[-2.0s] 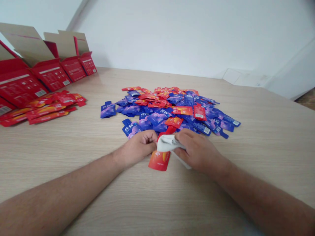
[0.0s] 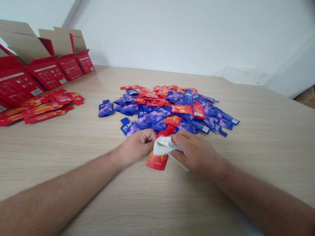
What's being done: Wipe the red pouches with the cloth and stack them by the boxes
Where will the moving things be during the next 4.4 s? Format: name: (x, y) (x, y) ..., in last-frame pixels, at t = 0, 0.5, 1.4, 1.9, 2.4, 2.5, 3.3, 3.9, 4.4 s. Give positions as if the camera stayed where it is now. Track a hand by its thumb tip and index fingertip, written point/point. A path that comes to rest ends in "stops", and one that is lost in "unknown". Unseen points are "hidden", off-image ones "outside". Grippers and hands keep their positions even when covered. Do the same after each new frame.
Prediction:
white cloth: (166, 146) (166, 145) (168, 141) (164, 148) (165, 147) (169, 139) (163, 154) (168, 141) (165, 148)
red pouch: (157, 159) (158, 157) (159, 153) (157, 161) (157, 160) (159, 152) (162, 141) (159, 154) (157, 160)

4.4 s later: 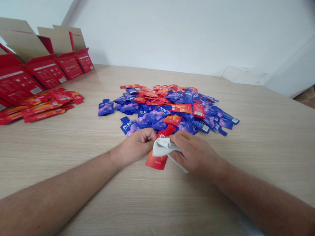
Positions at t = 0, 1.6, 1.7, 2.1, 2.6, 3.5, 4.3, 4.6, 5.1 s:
white cloth: (165, 147) (168, 143) (170, 138) (173, 133) (171, 137) (159, 159) (168, 142) (187, 129) (180, 158)
red pouch: (157, 159) (160, 158) (161, 155) (162, 153) (162, 154) (162, 141) (158, 154) (163, 143) (156, 153)
left hand: (162, 144)/(155, 145) (163, 151)/(157, 150) (162, 149)/(157, 149) (162, 149)/(156, 149) (162, 149)/(156, 149) (162, 139)/(155, 141) (164, 142)/(155, 140) (161, 138)/(156, 137) (165, 145)/(167, 148)
right hand: (173, 149)/(171, 144) (174, 145)/(176, 142) (174, 143)/(177, 140) (175, 140)/(179, 138) (174, 142)/(178, 139) (169, 159)/(166, 153) (171, 147)/(173, 143) (186, 119)/(183, 117) (176, 155)/(168, 147)

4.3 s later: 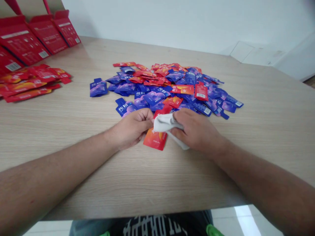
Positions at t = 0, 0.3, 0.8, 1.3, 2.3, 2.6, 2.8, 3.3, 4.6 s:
white cloth: (166, 124) (188, 111) (178, 139) (177, 133) (166, 127) (168, 124) (161, 139) (168, 123) (173, 114)
red pouch: (156, 136) (161, 125) (153, 135) (162, 135) (159, 123) (157, 129) (160, 122) (159, 132) (163, 134)
left hand: (161, 123)/(152, 122) (158, 119)/(153, 118) (163, 127)/(165, 130) (162, 125)/(157, 129) (160, 120)/(153, 122) (159, 119)/(152, 122) (158, 119)/(152, 121) (159, 119)/(152, 122) (163, 130)/(156, 131)
right hand: (169, 129)/(172, 125) (187, 99)/(183, 98) (175, 135)/(166, 128) (168, 126)/(167, 122) (170, 134)/(171, 130) (171, 132)/(172, 127) (170, 140)/(169, 136) (171, 131)/(172, 127) (174, 122)/(179, 120)

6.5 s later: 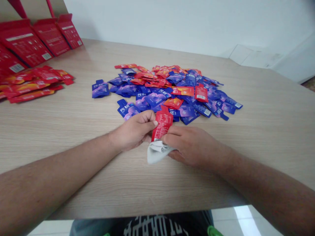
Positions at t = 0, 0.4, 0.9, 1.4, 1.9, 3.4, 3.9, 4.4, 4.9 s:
white cloth: (159, 151) (160, 146) (172, 121) (163, 147) (171, 123) (173, 119) (167, 129) (168, 128) (160, 150)
red pouch: (161, 127) (161, 125) (159, 127) (160, 126) (159, 130) (162, 135) (161, 139) (160, 136) (160, 125)
left hand: (162, 124)/(155, 124) (161, 122)/(154, 123) (158, 120)/(152, 121) (159, 121)/(152, 121) (161, 123)/(154, 123) (163, 129)/(157, 131) (163, 128)/(156, 129) (162, 124)/(154, 123) (160, 122)/(153, 122)
right hand: (170, 146)/(169, 143) (170, 143)/(170, 141) (174, 129)/(176, 125) (173, 142)/(173, 140) (174, 129)/(175, 125) (174, 126)/(178, 123) (173, 131)/(174, 128) (172, 135)/(172, 131) (171, 144)/(170, 141)

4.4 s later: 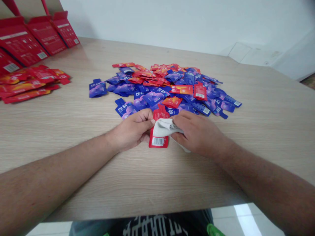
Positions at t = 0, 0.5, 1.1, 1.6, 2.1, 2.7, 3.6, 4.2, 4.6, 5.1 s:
white cloth: (166, 128) (158, 150) (169, 127) (156, 147) (167, 125) (170, 120) (162, 137) (162, 137) (170, 122) (167, 128)
red pouch: (158, 136) (158, 125) (156, 125) (160, 125) (158, 133) (160, 135) (161, 124) (159, 124) (160, 138) (159, 139)
left hand: (160, 123)/(153, 122) (158, 121)/(151, 121) (156, 119)/(150, 120) (160, 123)/(153, 123) (160, 123)/(152, 124) (161, 127)/(154, 129) (160, 125)/(155, 127) (159, 123)/(153, 124) (162, 130)/(155, 132) (161, 126)/(154, 127)
right hand: (170, 135)/(171, 130) (170, 144)/(169, 141) (173, 132)/(174, 129) (167, 144)/(168, 140) (171, 132)/(171, 128) (172, 126)/(176, 124) (171, 138)/(171, 134) (170, 139)/(171, 135) (173, 126)/(177, 123) (171, 133)/(173, 130)

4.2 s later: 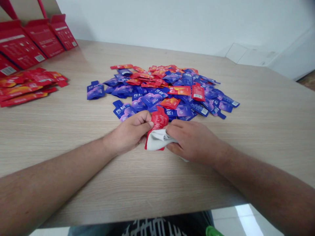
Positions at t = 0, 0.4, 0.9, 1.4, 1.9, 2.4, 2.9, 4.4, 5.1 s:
white cloth: (160, 138) (168, 123) (165, 129) (175, 113) (173, 121) (171, 123) (163, 134) (177, 128) (177, 138)
red pouch: (157, 125) (158, 139) (157, 141) (159, 136) (94, 104) hidden hidden hidden hidden
red pouch: (170, 103) (170, 103) (170, 103) (170, 103) (170, 103) (170, 103) (170, 103) (159, 116) (160, 134)
left hand: (157, 124)/(151, 125) (160, 131)/(154, 134) (159, 127)/(153, 128) (159, 131)/(152, 131) (85, 101)/(81, 105) unknown
right hand: (168, 140)/(169, 136) (172, 127)/(175, 124) (169, 134)/(172, 130) (173, 120)/(178, 117) (173, 122)/(178, 122) (172, 124)/(175, 123) (164, 138)/(165, 133) (176, 115)/(168, 115) (170, 137)/(166, 131)

